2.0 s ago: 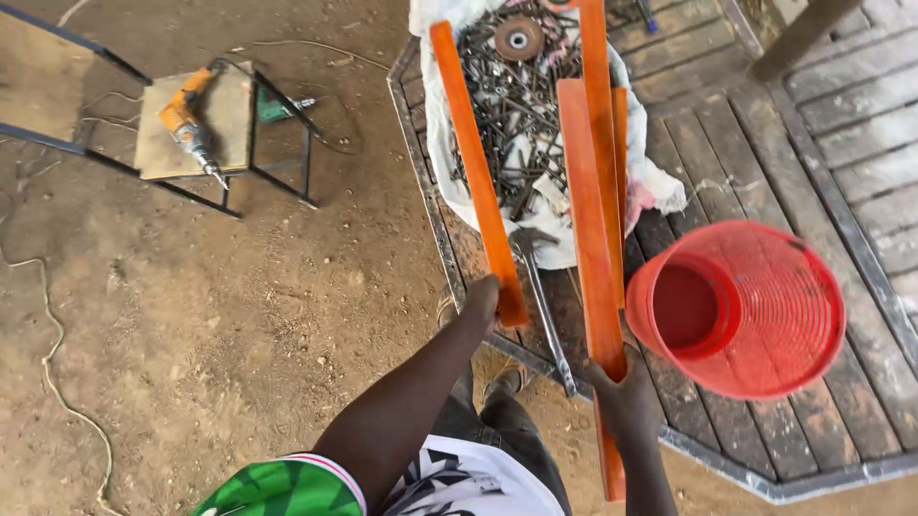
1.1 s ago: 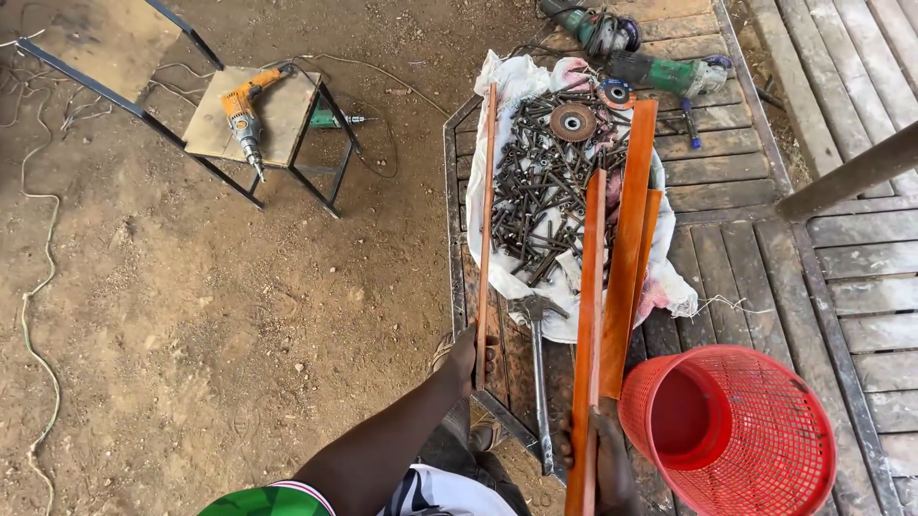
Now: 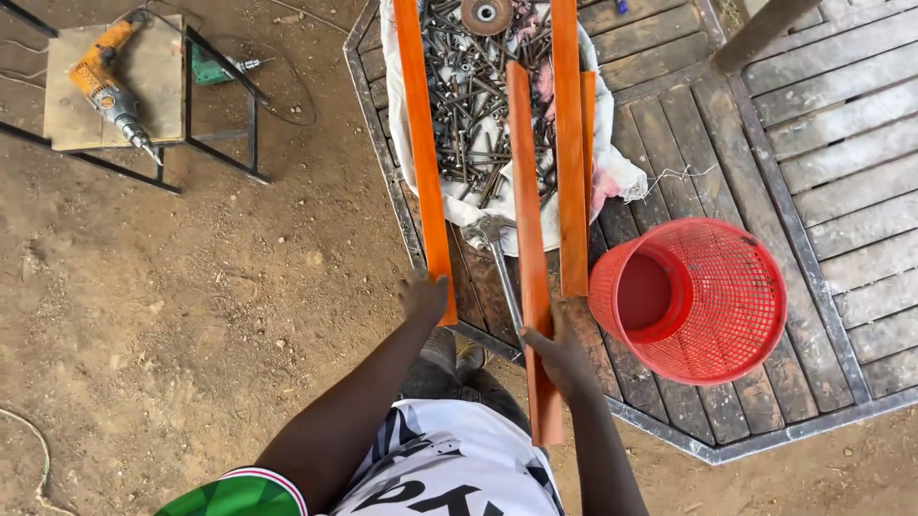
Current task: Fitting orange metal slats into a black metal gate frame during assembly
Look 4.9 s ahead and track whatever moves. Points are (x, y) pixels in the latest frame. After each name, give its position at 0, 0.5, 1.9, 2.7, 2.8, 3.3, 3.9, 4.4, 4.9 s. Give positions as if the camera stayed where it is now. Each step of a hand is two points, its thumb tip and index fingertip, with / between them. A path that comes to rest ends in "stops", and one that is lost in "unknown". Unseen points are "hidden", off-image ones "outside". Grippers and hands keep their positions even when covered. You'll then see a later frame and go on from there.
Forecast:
long orange slat: (532, 258) (520, 240) (456, 149) (472, 130) (464, 127) (488, 112) (500, 164) (453, 152) (437, 99)
long orange slat: (569, 136) (569, 136) (589, 106) (659, 136) (640, 127) (560, 152) (538, 185) (500, 170) (483, 97)
left hand: (448, 272)/(421, 270) (546, 280)/(529, 276) (475, 250)/(471, 226) (497, 266)/(498, 229) (488, 269)/(492, 231) (472, 280)/(485, 244) (467, 313)/(485, 271) (460, 304)/(473, 268) (463, 289)/(470, 237)
right hand: (525, 331)/(545, 302) (517, 329)/(540, 306) (540, 261)/(560, 252) (508, 276)/(528, 238) (497, 279)/(516, 243) (467, 288)/(488, 251) (472, 297)/(486, 259) (464, 299)/(467, 263) (453, 291)/(469, 247)

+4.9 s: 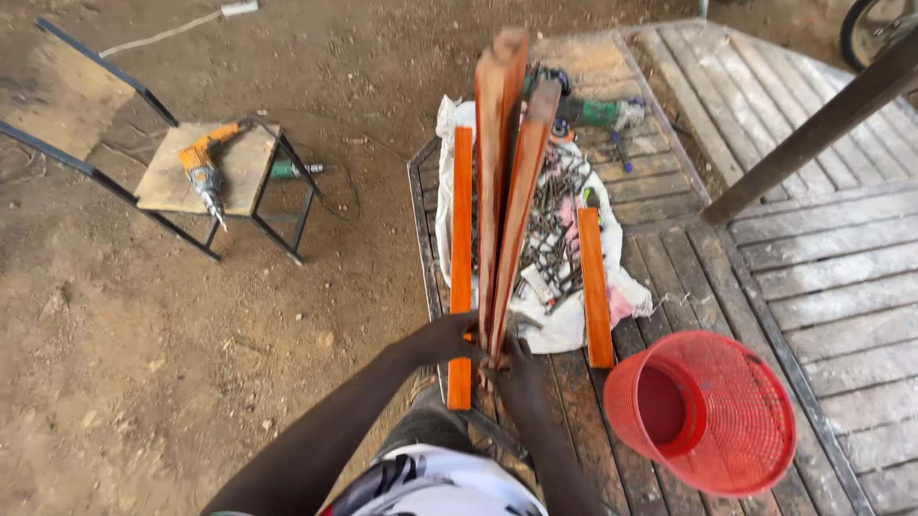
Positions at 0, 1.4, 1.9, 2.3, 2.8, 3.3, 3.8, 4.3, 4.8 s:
long orange slat: (491, 208) (536, 187) (498, 200) (501, 192) (489, 201) (485, 271) (533, 330) stops
long orange slat: (519, 215) (552, 200) (519, 200) (525, 197) (521, 200) (504, 272) (541, 329) (548, 337) (547, 337)
left hand: (491, 362)/(500, 320) (508, 351)/(503, 299) (499, 351)/(500, 299) (508, 355)/(499, 304) (518, 320)/(520, 295) (509, 315)/(488, 312) (474, 368)/(442, 350) (467, 364)/(449, 358) (461, 365)/(442, 353)
right hand: (479, 366)/(497, 330) (487, 358)/(508, 320) (488, 358)/(506, 318) (486, 360)/(508, 322) (470, 379)/(502, 340) (518, 422)/(541, 411) (545, 462)/(564, 457) (542, 452)/(556, 446) (542, 453)/(553, 451)

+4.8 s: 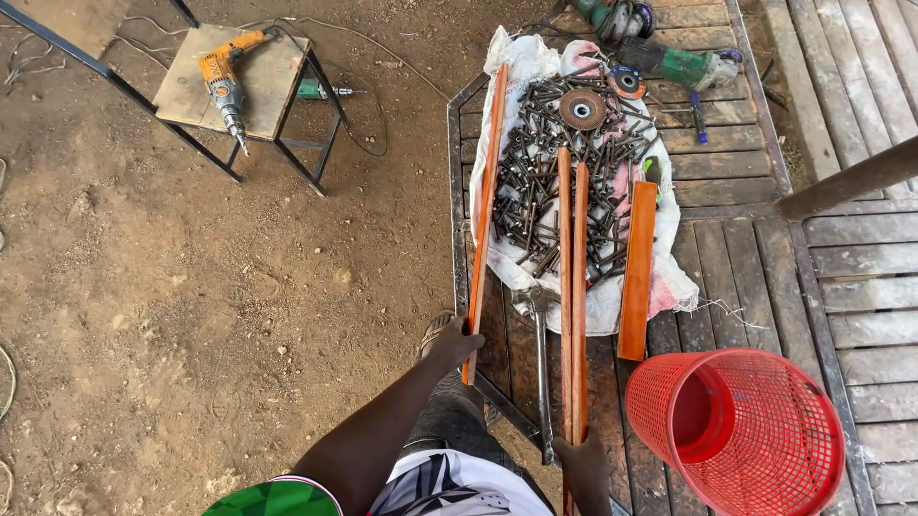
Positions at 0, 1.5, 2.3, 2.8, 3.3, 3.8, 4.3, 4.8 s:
long orange slat: (565, 315) (561, 314) (539, 308) (498, 258) (475, 307) (417, 363) (311, 438) outside
long orange slat: (485, 222) (486, 224) (493, 215) (507, 225) stops
long orange slat: (579, 322) (574, 325) (544, 311) (505, 268) (479, 322) (422, 377) (312, 451) outside
left hand: (482, 338)/(464, 319) (489, 343)/(469, 326) (528, 333)/(508, 344) (532, 211)/(532, 259) (536, 282)/(524, 295) (484, 351)/(474, 359) (391, 431)/(368, 447) outside
right hand: (556, 442)/(567, 439) (548, 442)/(579, 425) (497, 462)/(519, 453) (405, 373)/(428, 391) (362, 391)/(396, 414) (271, 439)/(306, 455) (161, 462)/(191, 495) outside

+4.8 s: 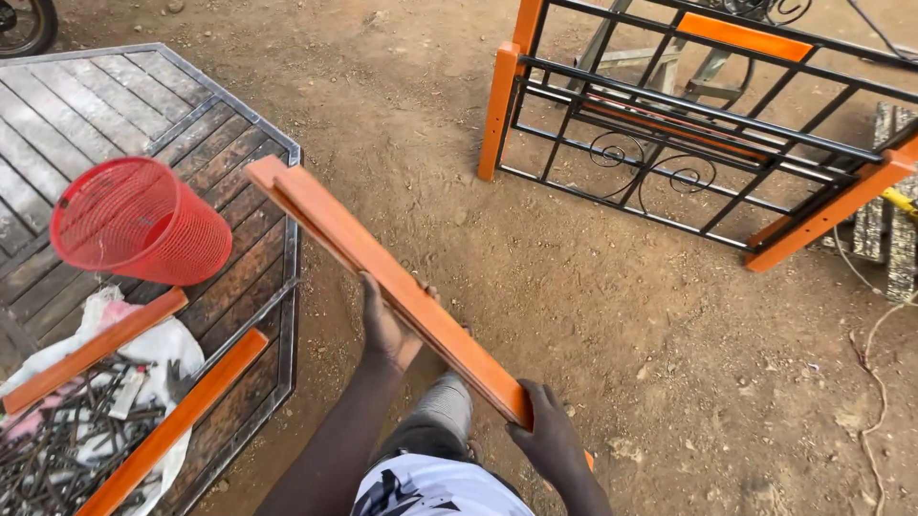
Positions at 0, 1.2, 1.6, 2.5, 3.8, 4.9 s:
long orange slat: (394, 304) (590, 91) (539, 120) stops
long orange slat: (416, 305) (709, 119) (664, 153) (612, 136) (644, 151) (650, 130)
left hand: (362, 278)/(408, 276) (600, 110)/(582, 111) (551, 130)/(535, 133) (624, 138)/(616, 141) (604, 125)/(601, 135) (613, 111)/(611, 126)
right hand: (509, 429)/(519, 385) (663, 153)/(676, 142) (632, 171)/(633, 158) (620, 161)/(623, 156) (632, 154)/(628, 168) (691, 133)/(684, 141)

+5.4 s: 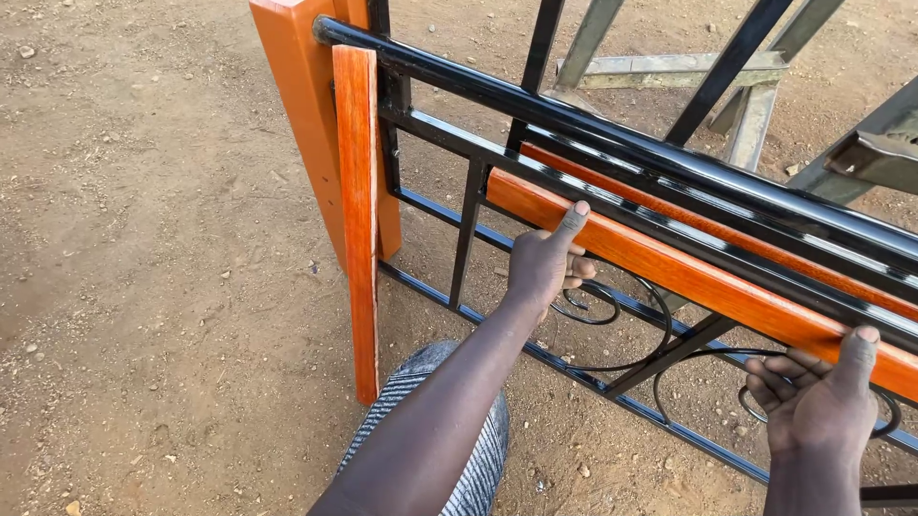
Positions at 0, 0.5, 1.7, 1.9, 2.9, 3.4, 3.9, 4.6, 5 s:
long orange slat: (360, 229) (360, 229) (360, 229) (360, 229) (360, 229) (360, 229) (354, 218) (516, 229) (703, 287)
long orange slat: (706, 284) (781, 312) (835, 340) (828, 349) outside outside outside outside outside
left hand: (581, 210)/(585, 248) (572, 207)/(575, 248) (567, 210)/(562, 247) (561, 230)/(576, 250) (627, 332)/(608, 337) (584, 291)/(571, 302) (384, 241)/(348, 235) (516, 178)/(517, 147) (752, 352)/(757, 228)
right hand: (880, 334)/(794, 353) (836, 324)/(764, 343) outside outside outside outside (816, 361)/(807, 421) (595, 359)/(605, 331) (602, 355)/(627, 313)

